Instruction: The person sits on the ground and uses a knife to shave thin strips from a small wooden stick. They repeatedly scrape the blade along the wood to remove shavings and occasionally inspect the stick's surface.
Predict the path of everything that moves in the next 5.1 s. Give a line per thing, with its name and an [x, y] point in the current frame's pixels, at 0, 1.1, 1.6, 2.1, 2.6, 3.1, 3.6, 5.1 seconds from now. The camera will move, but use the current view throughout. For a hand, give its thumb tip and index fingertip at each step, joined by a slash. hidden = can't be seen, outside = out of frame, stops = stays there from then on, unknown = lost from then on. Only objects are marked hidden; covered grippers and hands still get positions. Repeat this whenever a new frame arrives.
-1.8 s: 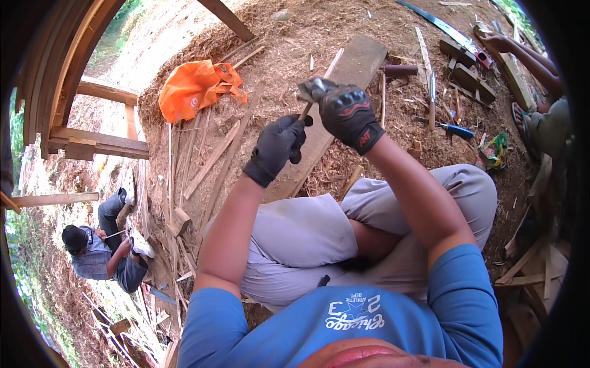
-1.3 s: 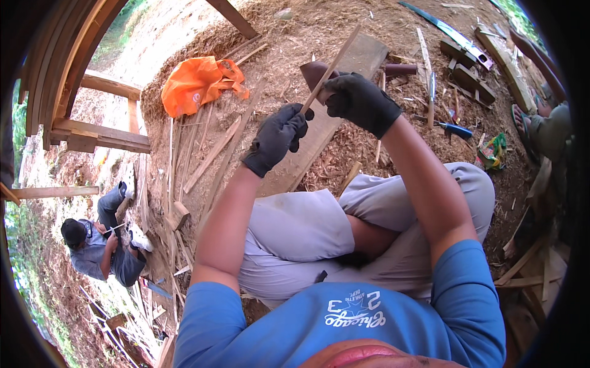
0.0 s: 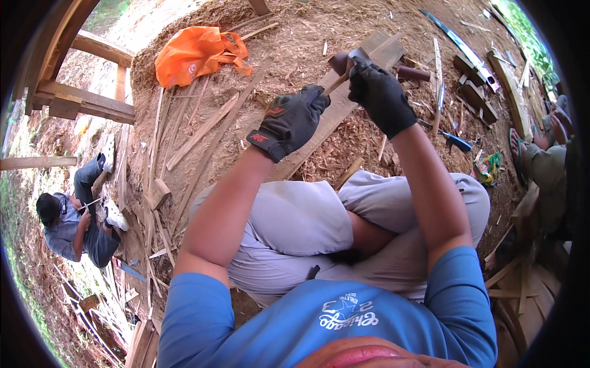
maroon sandpaper piece: [347, 63] [384, 57] [384, 62] [368, 64] [376, 58] [383, 58] [345, 66] [345, 71]
thin wooden stick: [358, 66] [355, 79] [350, 83] [353, 82] [355, 74] [346, 79] [349, 78] [350, 82]
left hand: [319, 100]/[317, 94] [318, 100]/[312, 98] [310, 103]/[303, 101] [314, 102]/[306, 103] [312, 96]/[305, 95] [303, 98]/[299, 99] [316, 100]/[308, 102] [320, 100]/[311, 102]
right hand: [361, 63]/[349, 70] [393, 56]/[390, 68] [393, 59]/[389, 67] [372, 63]/[371, 72] [383, 55]/[379, 68] [395, 56]/[390, 60] [360, 66]/[352, 69] [360, 68]/[353, 77]

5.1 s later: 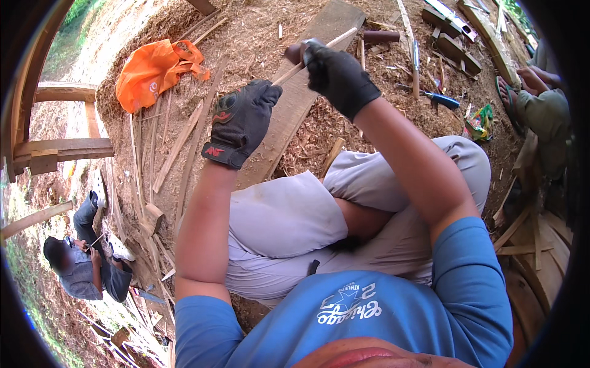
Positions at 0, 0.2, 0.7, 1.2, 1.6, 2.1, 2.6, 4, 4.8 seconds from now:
maroon sandpaper piece: [299, 52] [328, 34] [325, 38] [287, 64] [317, 124] stops
thin wooden stick: [306, 63] [309, 61] [312, 58] [312, 58] [302, 41] [324, 49] [299, 66] [295, 34] [323, 50]
thin wooden stick: [362, 57] [362, 57] [362, 57] [362, 57] [362, 57] [362, 57] [362, 57] [383, 74] [331, 51]
left hand: [276, 91]/[269, 95] [276, 90]/[270, 93] [277, 91]/[269, 93] [279, 89]/[270, 92] [261, 83]/[272, 93] [283, 95]/[292, 99] [293, 86]/[289, 80] [286, 87]/[301, 83] [311, 110]/[310, 104]
right hand: [314, 45]/[308, 57] [343, 30]/[338, 35] [334, 33]/[328, 40] [309, 48]/[304, 61] [325, 31]/[308, 49] [331, 21]/[315, 42] [297, 50]/[293, 71] [380, 74]/[389, 77] [330, 65]/[322, 63]

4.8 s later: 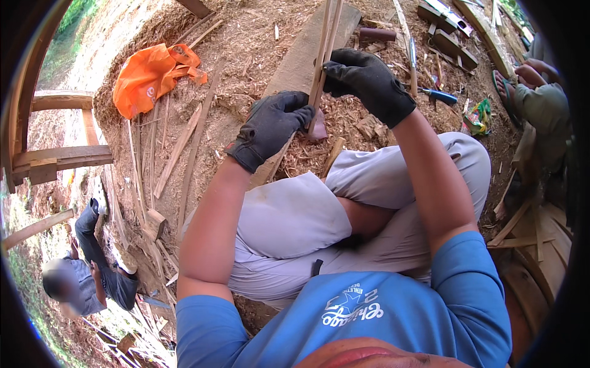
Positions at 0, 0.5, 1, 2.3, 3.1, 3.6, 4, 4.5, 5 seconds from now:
thin wooden stick: [321, 51] [319, 56] [296, 82] [310, 52] [312, 58] [308, 64] [307, 69] [314, 69] [314, 70]
thin wooden stick: [329, 51] [328, 57] [312, 50] [322, 66] [322, 59] [319, 65] [316, 70] [322, 70] [321, 72]
left hand: [311, 111]/[310, 104] [310, 112]/[305, 104] [314, 118]/[310, 107] [320, 123]/[324, 123] [325, 131]/[315, 139] [314, 116]/[317, 115] [314, 115]/[318, 119] [306, 111]/[314, 112] [307, 113]/[308, 113]
right hand: [328, 65]/[321, 63] [331, 63]/[321, 59] [310, 84]/[308, 78] [315, 97]/[306, 78] [315, 81]/[303, 66] [312, 80]/[300, 67] [309, 78]/[299, 64] [313, 73]/[303, 62] [314, 74]/[302, 60]

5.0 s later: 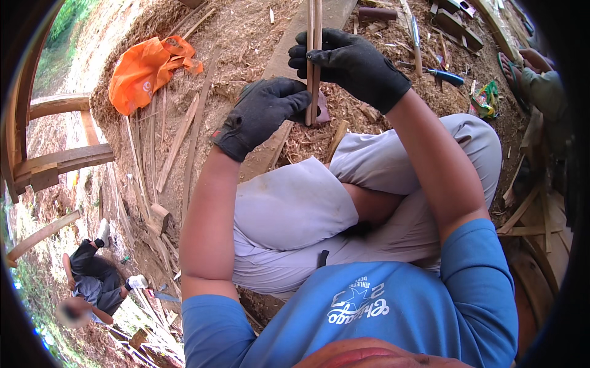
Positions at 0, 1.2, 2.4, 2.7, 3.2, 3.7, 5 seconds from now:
thin wooden stick: [311, 51] [300, 31] [305, 24] [317, 21] [317, 25] [309, 25] [317, 16]
thin wooden stick: [318, 51] [307, 31] [311, 24] [324, 21] [324, 25] [318, 25] [325, 17]
left hand: [306, 96]/[308, 96] [300, 102]/[303, 95] [301, 98]/[301, 96] [314, 109]/[316, 97] [312, 106]/[314, 102] [308, 104]/[311, 103] [307, 102]/[310, 103]
right hand: [311, 54]/[298, 41] [304, 66]/[293, 48] [304, 60]/[293, 43] [313, 49]/[302, 35] [315, 46]/[302, 33] [320, 41]/[300, 31] [315, 40]/[305, 40]

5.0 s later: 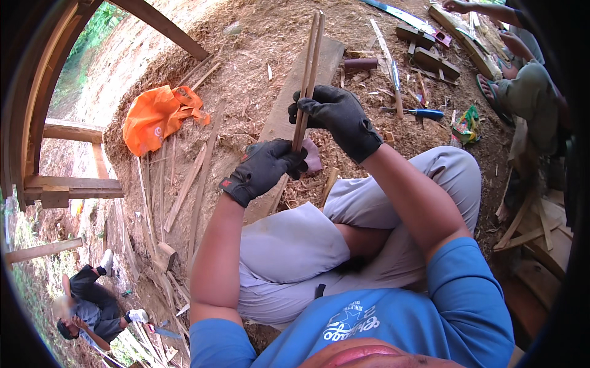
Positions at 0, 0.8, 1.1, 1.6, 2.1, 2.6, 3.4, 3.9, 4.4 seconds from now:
thin wooden stick: [306, 78] [312, 82] [307, 81] [295, 82] [294, 82] [296, 82] [295, 84] [294, 84] [290, 80]
left hand: [300, 154]/[303, 155] [295, 145]/[300, 141] [303, 150]/[306, 148] [298, 145]/[301, 146] [297, 143]/[297, 147] [298, 143]/[297, 147] [296, 145]/[294, 146] [295, 144]/[293, 145] [291, 143]/[293, 142]

